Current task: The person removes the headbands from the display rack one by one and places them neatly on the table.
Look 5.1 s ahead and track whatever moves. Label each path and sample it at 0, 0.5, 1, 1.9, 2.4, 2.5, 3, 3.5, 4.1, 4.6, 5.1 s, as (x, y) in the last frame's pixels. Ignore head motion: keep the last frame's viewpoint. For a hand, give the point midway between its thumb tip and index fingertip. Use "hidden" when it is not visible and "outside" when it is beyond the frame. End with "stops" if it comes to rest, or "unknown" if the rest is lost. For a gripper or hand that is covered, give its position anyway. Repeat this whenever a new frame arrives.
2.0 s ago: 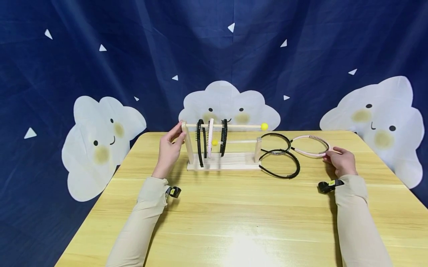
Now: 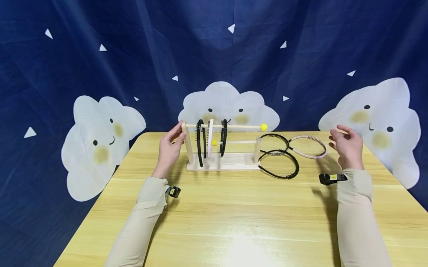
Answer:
black toothed headband: (223, 137) (223, 137) (223, 137) (223, 137) (223, 137) (223, 137) (223, 137) (224, 137) (224, 137) (226, 134) (231, 130)
right hand: (333, 127) (325, 114) (310, 107) (263, 109) (237, 119) (234, 121) (222, 130) (221, 130) (225, 131) (229, 128) (240, 124)

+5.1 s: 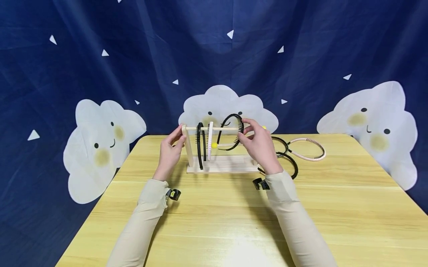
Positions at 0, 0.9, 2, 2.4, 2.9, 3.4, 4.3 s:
black toothed headband: (230, 133) (246, 128) (262, 126) (274, 128) (292, 135) (310, 140) (320, 155)
right hand: (239, 126) (260, 123) (281, 125) (294, 128) (312, 135) (330, 144) (342, 163)

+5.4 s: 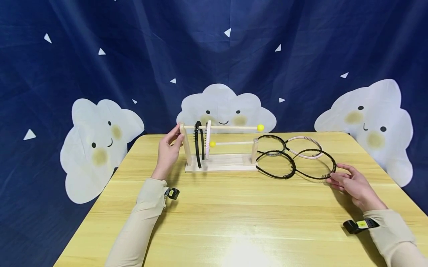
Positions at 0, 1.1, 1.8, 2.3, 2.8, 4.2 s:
right hand: (332, 171) (334, 175) (334, 174) (334, 175) (335, 172) (314, 153)

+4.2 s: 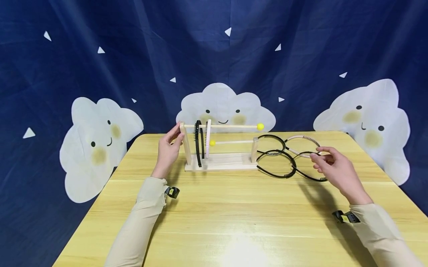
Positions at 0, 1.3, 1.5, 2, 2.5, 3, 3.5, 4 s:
right hand: (313, 152) (251, 129) (242, 125) (224, 123) (211, 127) (206, 128) (207, 129) (215, 130)

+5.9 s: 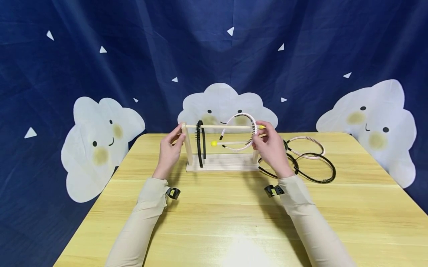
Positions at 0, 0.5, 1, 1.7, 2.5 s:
pale pink toothed headband: (239, 132) (255, 127) (273, 125) (306, 122) (343, 120)
right hand: (253, 129) (272, 124) (290, 124) (327, 124) (365, 123)

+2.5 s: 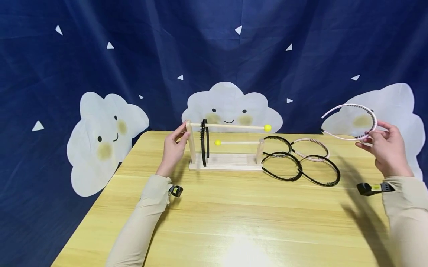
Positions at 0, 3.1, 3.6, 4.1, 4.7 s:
pale pink toothed headband: (350, 122) hidden hidden (351, 153) (351, 153)

